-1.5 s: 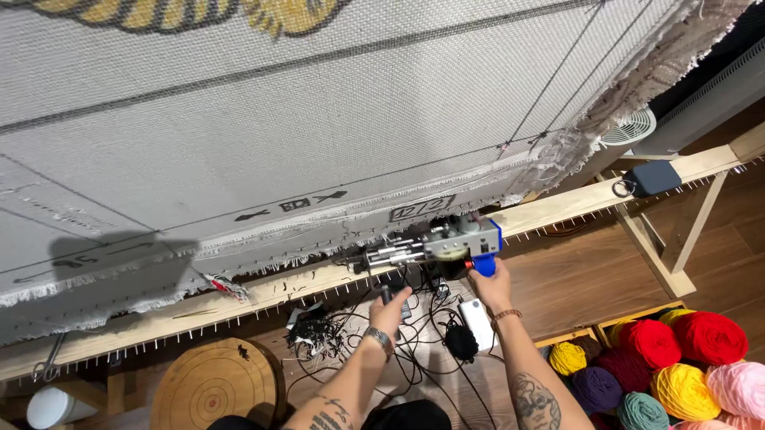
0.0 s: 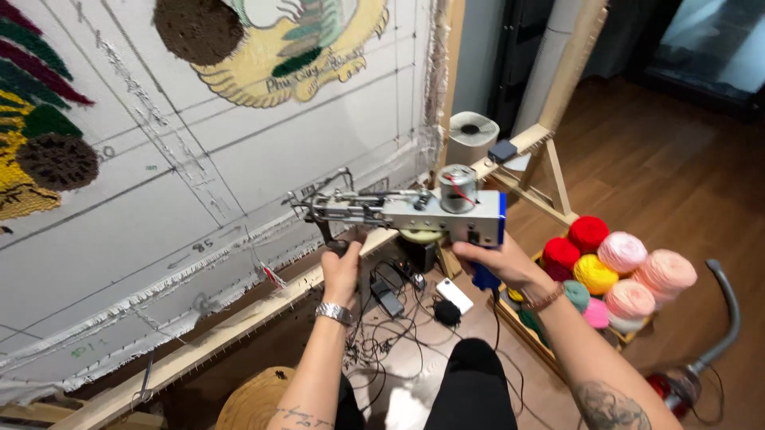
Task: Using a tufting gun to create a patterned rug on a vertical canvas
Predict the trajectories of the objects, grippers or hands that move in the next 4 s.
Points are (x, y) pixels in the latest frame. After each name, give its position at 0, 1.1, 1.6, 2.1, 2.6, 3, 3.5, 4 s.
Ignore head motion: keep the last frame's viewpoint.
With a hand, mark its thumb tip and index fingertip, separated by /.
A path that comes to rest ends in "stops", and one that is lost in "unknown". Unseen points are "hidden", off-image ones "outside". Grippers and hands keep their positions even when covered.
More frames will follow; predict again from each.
tufting gun: (418, 215) (348, 227) (359, 234) (356, 229) (330, 273) (309, 243) (297, 248) (291, 255)
black yarn strand: (373, 281) (332, 283) (339, 289) (316, 288) (259, 304) stops
left hand: (365, 246)/(363, 255) (314, 253)/(309, 252) (323, 264)/(321, 259) (318, 257)/(308, 247) (294, 267)/(286, 272) (277, 246)/(262, 240) (238, 238)/(220, 261) (222, 239)/(199, 265)
right hand: (449, 245)/(462, 260) (373, 247)/(382, 261) (389, 271)/(396, 281) (377, 274)/(390, 281) (363, 295)/(346, 263) (313, 298)/(326, 316) (307, 303)/(313, 296) (297, 317)/(310, 298)

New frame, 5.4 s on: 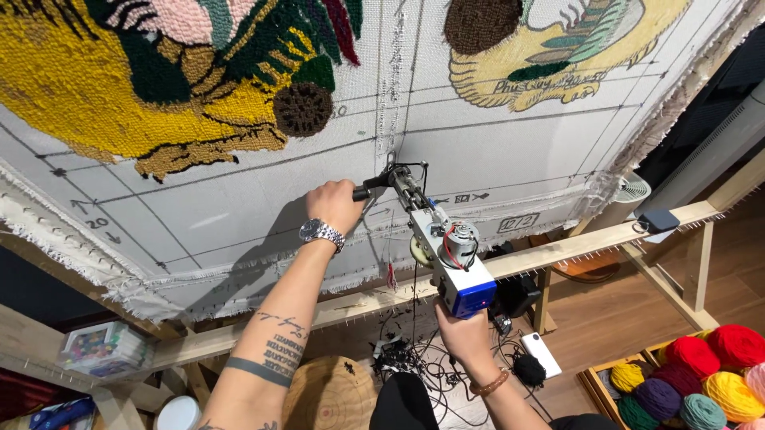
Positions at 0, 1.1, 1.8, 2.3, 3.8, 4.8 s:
tufting gun: (442, 245) (448, 235) (464, 235) (540, 269) (527, 242) (449, 211)
black yarn strand: (415, 293) (415, 293) (415, 293) (463, 297) (470, 284) (431, 328)
left hand: (370, 195)/(350, 202) (366, 175)/(349, 193) (366, 195)/(366, 191) (476, 262)/(471, 232) (463, 235)/(461, 232) (377, 192)/(368, 189)
right hand: (435, 308)/(443, 310) (435, 301)/(437, 299) (454, 304)/(462, 290) (542, 348)/(548, 334) (531, 315)/(539, 309) (454, 289)/(461, 285)

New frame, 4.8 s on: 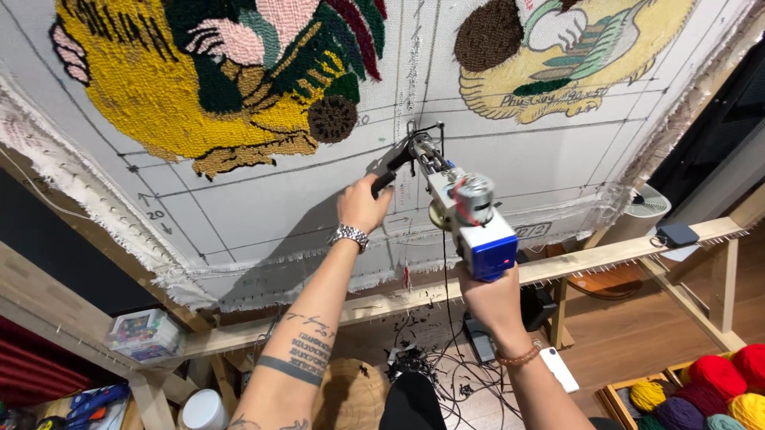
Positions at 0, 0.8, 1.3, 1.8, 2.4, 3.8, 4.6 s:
tufting gun: (460, 209) (467, 205) (470, 197) (474, 183) (484, 168) (380, 300) (330, 410)
black yarn strand: (445, 269) (445, 269) (445, 269) (445, 269) (445, 269) (445, 269) (466, 335)
left hand: (396, 193)/(388, 191) (383, 170)/(368, 162) (382, 158)/(367, 150) (381, 140)/(368, 132) (383, 125)/(368, 114) (358, 308)/(360, 313) (341, 366)/(337, 369)
right hand: (463, 275)/(470, 273) (461, 270)/(459, 258) (467, 263)/(463, 251) (465, 246)/(464, 235) (458, 226)/(455, 212) (611, 329)/(582, 319) (465, 325)/(463, 317)

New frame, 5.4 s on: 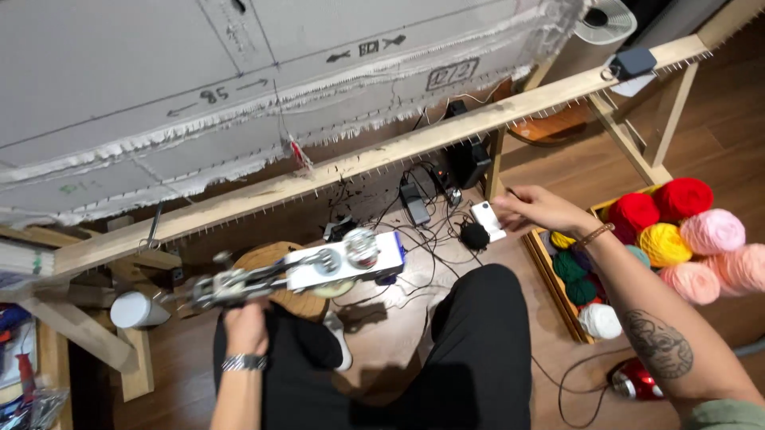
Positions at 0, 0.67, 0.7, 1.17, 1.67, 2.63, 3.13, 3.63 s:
tufting gun: (313, 270) (387, 291) (386, 292) (374, 316) (369, 329) stops
black yarn strand: (508, 193) (478, 365) (480, 367) (470, 397) (466, 360) (490, 141) (447, 148) (526, 179)
left hand: (274, 275)/(265, 270) (337, 339)/(330, 325) (336, 344)/(331, 329) (326, 408)/(297, 375) (296, 409)/(307, 413) (482, 9)/(485, 35) outside/(272, 23) (530, 170)/(510, 166)
right hand: (488, 199)/(507, 214) (468, 375)/(475, 329) (468, 375)/(476, 331) (464, 397)/(471, 354) (450, 395)/(471, 350) (474, 239)/(495, 248) outside unknown

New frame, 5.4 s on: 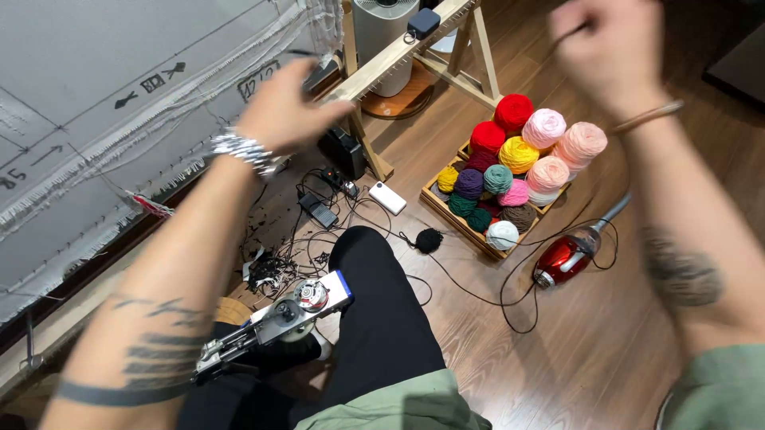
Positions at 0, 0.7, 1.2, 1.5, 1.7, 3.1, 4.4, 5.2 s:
black yarn strand: (562, 42) (155, 23) (186, 68) (266, 118) (258, 109) (234, 105) (156, 279) (163, 342)
red and white yarn threader: (149, 205) (149, 205) (149, 205) (149, 205) (149, 205) (149, 205) (95, 282) hidden
left hand: (354, 105)/(320, 57) outside (139, 33)/(140, 34) (284, 69)/(272, 75) (252, 8)/(253, 28) (219, 199)/(217, 191) (50, 302)/(42, 283) (147, 363)/(152, 362)
right hand: (571, 14)/(578, 41) (503, 169)/(523, 182) (714, 39)/(700, 49) unknown

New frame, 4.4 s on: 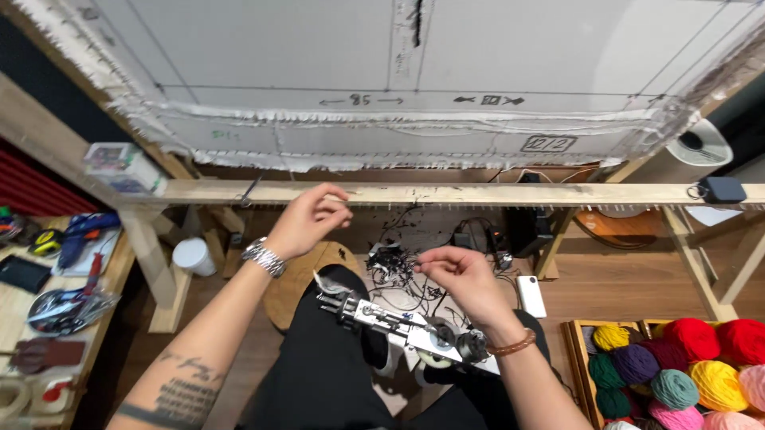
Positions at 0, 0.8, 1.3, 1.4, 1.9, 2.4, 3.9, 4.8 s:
black yarn strand: (417, 260) (374, 300) (367, 301) (367, 299) (369, 301) (366, 302) (364, 301) (358, 297)
left hand: (344, 214)/(348, 196) (348, 301)/(348, 301) (350, 310)/(352, 297) (351, 311)/(355, 297) (359, 316)/(365, 291) (362, 306)/(361, 304) (351, 312)/(355, 296) (347, 301)/(347, 301)
right hand: (421, 269)/(417, 253) (371, 306)/(372, 293) (365, 313)/(367, 299) (369, 313)/(368, 299) (367, 308)/(367, 297) (369, 308)/(365, 300) (365, 309)/(363, 305) (358, 309)/(358, 290)

